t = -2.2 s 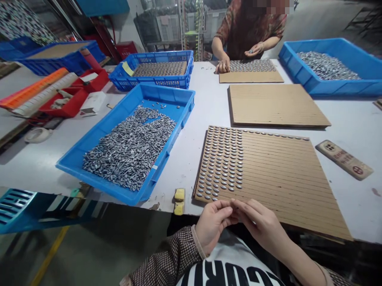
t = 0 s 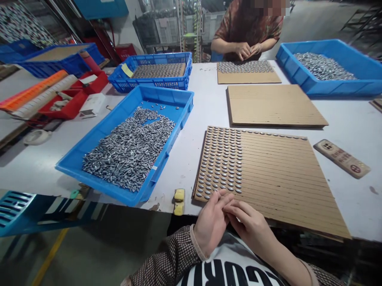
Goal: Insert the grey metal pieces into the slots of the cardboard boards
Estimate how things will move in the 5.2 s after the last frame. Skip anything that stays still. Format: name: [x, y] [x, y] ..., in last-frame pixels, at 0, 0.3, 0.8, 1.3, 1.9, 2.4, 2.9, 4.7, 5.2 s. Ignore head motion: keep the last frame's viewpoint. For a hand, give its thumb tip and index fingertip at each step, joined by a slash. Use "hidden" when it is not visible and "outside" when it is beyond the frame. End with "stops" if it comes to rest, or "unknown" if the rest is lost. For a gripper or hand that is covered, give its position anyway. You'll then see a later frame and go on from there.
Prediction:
handful of grey metal pieces: hidden hidden hidden hidden hidden hidden hidden [140, 133] [118, 135]
grey oval metal piece: hidden hidden [227, 213] [227, 195] [222, 192] hidden hidden hidden hidden
grey oval metal piece: hidden hidden [225, 212] [216, 201] stops
left hand: [216, 190]/[228, 191] [221, 201]/[223, 198] [227, 210]/[223, 210] [212, 204]/[213, 203] [194, 198]/[197, 195] [152, 160]/[153, 156] [144, 142]/[144, 141] [145, 129]/[144, 128] [102, 133]/[112, 126]
right hand: [232, 215]/[222, 212] [235, 211]/[225, 202] [231, 216]/[228, 213] [232, 202]/[227, 199] [230, 198]/[221, 198] [244, 152]/[237, 148] [246, 146]/[238, 144] unknown

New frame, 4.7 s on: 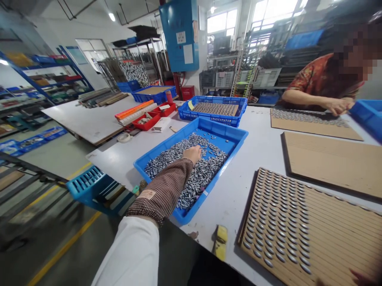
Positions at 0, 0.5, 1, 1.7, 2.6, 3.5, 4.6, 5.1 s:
handful of grey metal pieces: [196, 153] [182, 150] [185, 156] [196, 169] [197, 184] outside outside outside
grey oval metal piece: hidden hidden hidden hidden hidden hidden outside [294, 259]
left hand: [202, 150]/[200, 149] [172, 146]/[181, 142] [176, 152]/[182, 148] unknown

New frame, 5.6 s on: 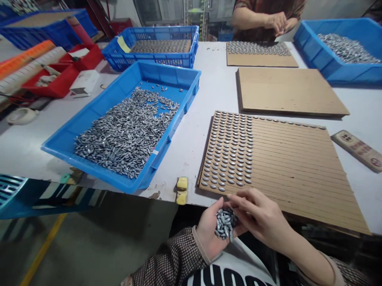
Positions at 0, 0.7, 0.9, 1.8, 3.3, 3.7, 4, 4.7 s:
handful of grey metal pieces: [225, 222] [228, 223] [229, 222] [224, 218] [217, 220] [219, 223] stops
grey oval metal piece: hidden hidden [238, 209] [247, 185] hidden hidden hidden hidden
grey oval metal piece: hidden hidden hidden hidden hidden hidden [236, 211] [239, 188]
left hand: [223, 197]/[236, 203] [228, 198]/[244, 202] [228, 198]/[244, 203] [223, 196]/[236, 200] [215, 198]/[230, 200] stops
right hand: [241, 206]/[230, 196] [244, 214]/[235, 213] [249, 210]/[239, 209] [254, 189]/[248, 187] [235, 194]/[227, 189] [234, 215]/[224, 205] [243, 219]/[236, 217] [248, 196]/[240, 193]

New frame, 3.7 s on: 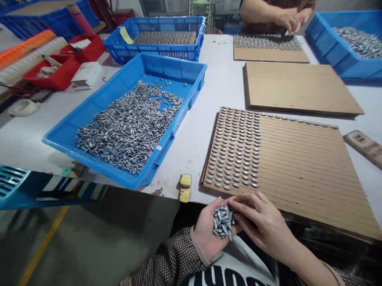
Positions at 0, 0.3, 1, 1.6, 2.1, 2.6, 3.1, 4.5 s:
handful of grey metal pieces: [223, 222] [224, 221] [223, 222] [226, 224] [230, 225] [229, 223] [231, 225] [223, 224]
grey oval metal piece: hidden [242, 210] [245, 187] [245, 187] [245, 187] [245, 187] hidden hidden
grey oval metal piece: hidden hidden hidden hidden [250, 204] [254, 188] [256, 190] hidden
grey oval metal piece: hidden hidden hidden hidden hidden hidden [235, 207] [233, 189]
left hand: [222, 198]/[234, 198] [222, 198]/[235, 199] [222, 197]/[236, 200] [225, 199]/[237, 201] [229, 200]/[243, 203] [228, 198]/[244, 202] [229, 199]/[241, 203] [222, 198]/[239, 201]
right hand: [240, 215]/[229, 204] [249, 219]/[241, 217] [255, 195]/[247, 192] [249, 209]/[238, 200] [259, 213]/[251, 210] [261, 198]/[251, 190] [250, 214]/[238, 203] [242, 199]/[232, 193]

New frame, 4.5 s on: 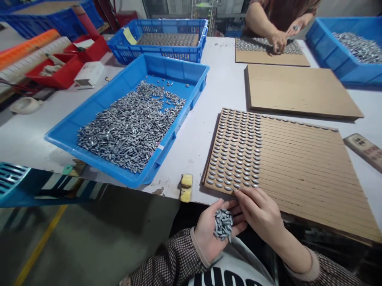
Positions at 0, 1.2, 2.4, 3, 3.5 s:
handful of grey metal pieces: [223, 224] [229, 225] [228, 226] [230, 228] [231, 229]
grey oval metal piece: hidden [247, 207] [246, 194] stops
grey oval metal piece: hidden hidden hidden [252, 213] [254, 196]
left hand: [222, 198]/[240, 201] [229, 200]/[245, 206] [227, 200]/[242, 202] [230, 201]/[245, 206] [231, 202]/[246, 208]
right hand: [242, 200]/[233, 194] [258, 216]/[249, 213] [249, 215]/[238, 204] [262, 221]/[250, 216] [261, 205]/[253, 200]

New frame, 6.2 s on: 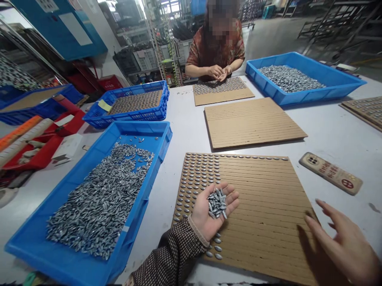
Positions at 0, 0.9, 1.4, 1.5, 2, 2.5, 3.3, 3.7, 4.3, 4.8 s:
handful of grey metal pieces: [217, 203] [217, 202] [211, 197] stops
grey oval metal piece: hidden [222, 190] [220, 159] [220, 158] [219, 157] [220, 158] [213, 159] hidden hidden hidden
grey oval metal piece: hidden hidden hidden hidden hidden hidden hidden [217, 187] [226, 158] [227, 158]
left hand: [216, 185]/[226, 184] [218, 185]/[224, 183] [212, 180]/[221, 179] [212, 179]/[220, 179] [213, 179]/[220, 179] [213, 180]/[221, 179] [207, 177]/[220, 179] [212, 180]/[222, 181] stops

